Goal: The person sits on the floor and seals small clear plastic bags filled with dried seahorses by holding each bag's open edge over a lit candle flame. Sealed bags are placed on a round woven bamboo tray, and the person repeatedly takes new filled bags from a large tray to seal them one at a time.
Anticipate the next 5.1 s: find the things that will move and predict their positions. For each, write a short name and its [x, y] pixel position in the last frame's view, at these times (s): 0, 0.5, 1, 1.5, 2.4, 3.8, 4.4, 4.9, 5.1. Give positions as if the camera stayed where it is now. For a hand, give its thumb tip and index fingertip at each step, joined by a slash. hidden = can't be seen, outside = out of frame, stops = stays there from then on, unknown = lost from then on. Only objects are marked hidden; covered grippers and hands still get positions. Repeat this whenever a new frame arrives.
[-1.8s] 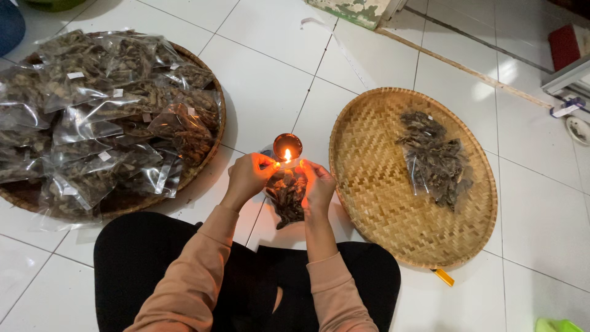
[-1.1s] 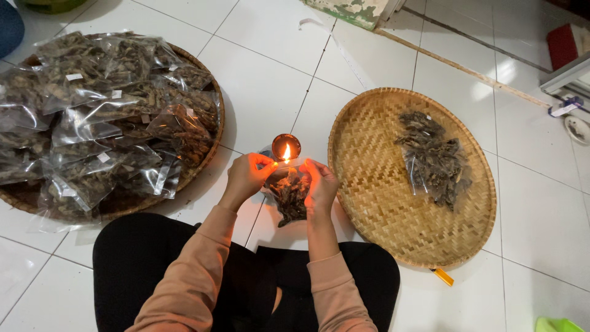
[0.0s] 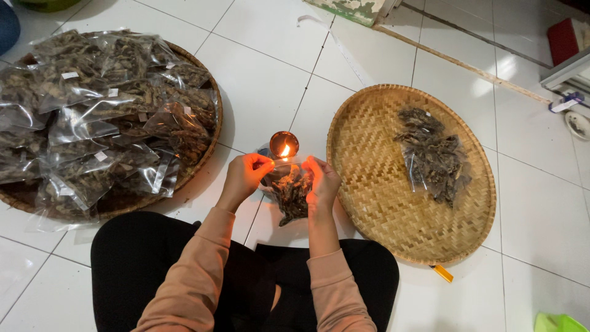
clear plastic bag of dried seahorses: [291, 191] [293, 191] [296, 190] [299, 190] [306, 189] [297, 188] [286, 190] [278, 193] [275, 196]
left hand: [271, 164]/[270, 165] [270, 164]/[267, 163] [270, 165]/[266, 157] [274, 162]/[256, 157] [282, 160]/[263, 161] [269, 164]/[249, 165] [254, 169]/[234, 170] [243, 176]/[225, 178] [239, 179]/[220, 182]
right hand: [312, 158]/[311, 158] [314, 158]/[313, 157] [318, 158]/[318, 158] [324, 158]/[324, 160] [334, 158]/[333, 159] [320, 156]/[320, 156] [305, 158]/[304, 159] [297, 159]/[294, 161] [293, 162]/[289, 163]

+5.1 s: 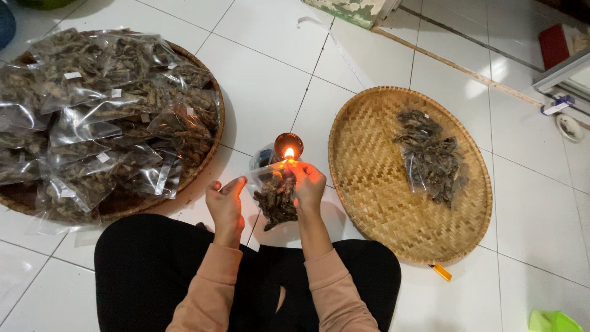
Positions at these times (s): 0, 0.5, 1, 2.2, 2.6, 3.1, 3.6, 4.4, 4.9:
clear plastic bag of dried seahorses: [276, 196] [283, 193] [290, 191] [332, 189] [345, 210] [337, 221] [341, 222] [302, 220] [277, 209]
left hand: [240, 179]/[221, 183] [250, 172]/[231, 173] [263, 166]/[243, 165] [302, 172]/[283, 172] [320, 196]/[317, 191] [331, 222]/[312, 170] [329, 224]/[333, 202] [298, 192]/[295, 187] [266, 181]/[268, 177]
right hand: [293, 163]/[290, 164] [303, 159]/[301, 160] [314, 157]/[313, 158] [361, 162]/[362, 161] [384, 193]/[381, 196] [372, 202]/[372, 201] [360, 205]/[360, 203] [311, 199]/[305, 189] [293, 174]/[286, 175]

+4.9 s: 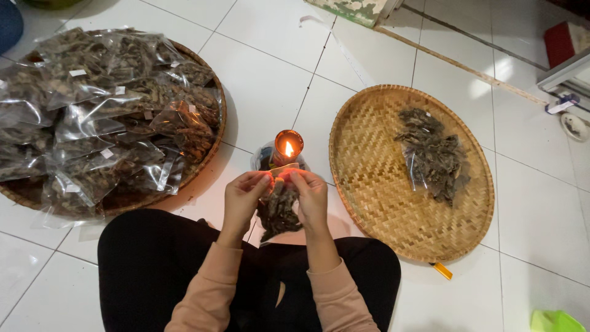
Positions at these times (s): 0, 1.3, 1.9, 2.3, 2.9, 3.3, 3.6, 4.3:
clear plastic bag of dried seahorses: [278, 207] [278, 200] [281, 200] [285, 198] [291, 197] stops
left hand: [267, 179]/[269, 174] [247, 169]/[265, 174] [254, 166]/[271, 173] [258, 164]/[274, 173] [266, 162]/[282, 170] [279, 168]/[285, 169] stops
right hand: [294, 172]/[287, 173] [292, 163]/[284, 166] [298, 161]/[290, 165] [301, 159]/[295, 163] [309, 159]/[302, 162] [313, 157]/[306, 160] stops

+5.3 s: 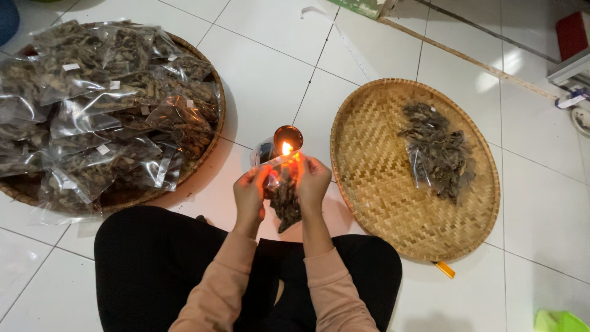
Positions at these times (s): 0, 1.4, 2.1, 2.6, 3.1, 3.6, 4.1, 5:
clear plastic bag of dried seahorses: [285, 194] [154, 140] hidden hidden hidden hidden hidden hidden
clear plastic bag of dried seahorses: [438, 160] [438, 160] [438, 160] [438, 157] [454, 171] [398, 199] [314, 193] [306, 206]
left hand: [266, 168]/[271, 170] [136, 124]/[135, 121] [160, 215]/[155, 162] [160, 199]/[150, 162] [148, 152]/[121, 133] [364, 231]/[364, 160] [312, 189]/[307, 161] [294, 171]/[301, 176]
right hand: [300, 154]/[296, 155] [314, 153]/[318, 134] [417, 196]/[443, 190] [441, 179]/[444, 179] [455, 171]/[464, 170] [420, 172]/[418, 174] [337, 166]/[332, 162] [341, 174]/[332, 174]

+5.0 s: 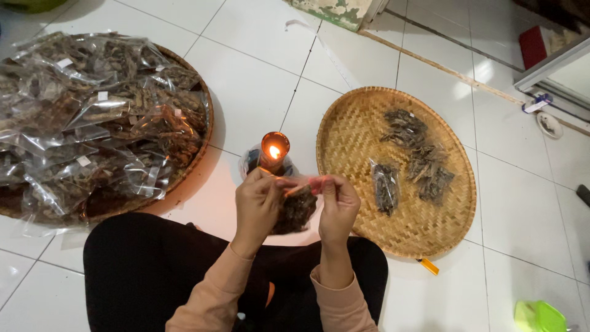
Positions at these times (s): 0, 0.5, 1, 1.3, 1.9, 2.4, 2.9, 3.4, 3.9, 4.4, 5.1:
clear plastic bag of dried seahorses: [294, 207] [298, 207] [296, 206] [300, 201] [302, 199] [304, 211] [301, 214] [309, 215] [307, 213] [301, 206] [307, 219]
left hand: [282, 176]/[289, 180] [300, 195]/[292, 186] [299, 196]/[294, 177] [291, 183]/[293, 180] [280, 182]/[280, 178] [281, 185]/[268, 175] [265, 184]/[259, 176] [275, 191]/[274, 178] [284, 200]/[285, 182] [271, 198]/[271, 188] [300, 212]/[300, 202]
right hand: [328, 178]/[319, 178] [323, 181]/[324, 172] [311, 182]/[307, 176] [321, 182]/[317, 175] [334, 188]/[331, 179] [337, 194]/[336, 187] [334, 202]/[340, 196] [341, 196]/[345, 185] [329, 205]/[339, 187] [323, 195]/[320, 192] [321, 207]/[314, 201]

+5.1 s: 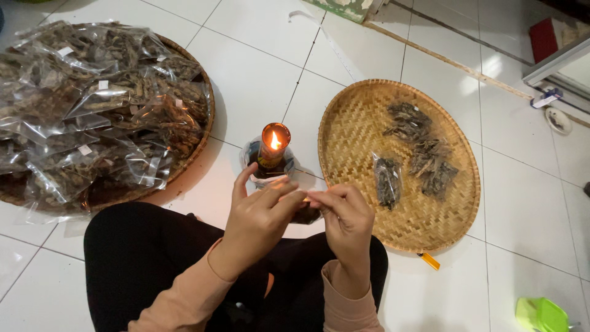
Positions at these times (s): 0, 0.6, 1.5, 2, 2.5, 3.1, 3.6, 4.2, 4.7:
clear plastic bag of dried seahorses: [304, 208] [307, 220] [309, 216] [296, 211] [292, 210] [280, 188] [275, 197] stops
left hand: [300, 203]/[301, 193] [301, 217]/[302, 212] [277, 219]/[278, 214] [272, 205]/[262, 183] [288, 205]/[288, 198] [271, 178]/[270, 178] [267, 171]/[268, 171] [257, 169]/[255, 170] [261, 166]/[258, 165]
right hand: [321, 199]/[315, 193] [318, 210]/[314, 206] [347, 213]/[337, 210] [327, 194]/[326, 194] [301, 203]/[298, 193] [320, 169]/[305, 161] [286, 167]/[282, 167] [282, 162]/[278, 162] [288, 161]/[281, 161]

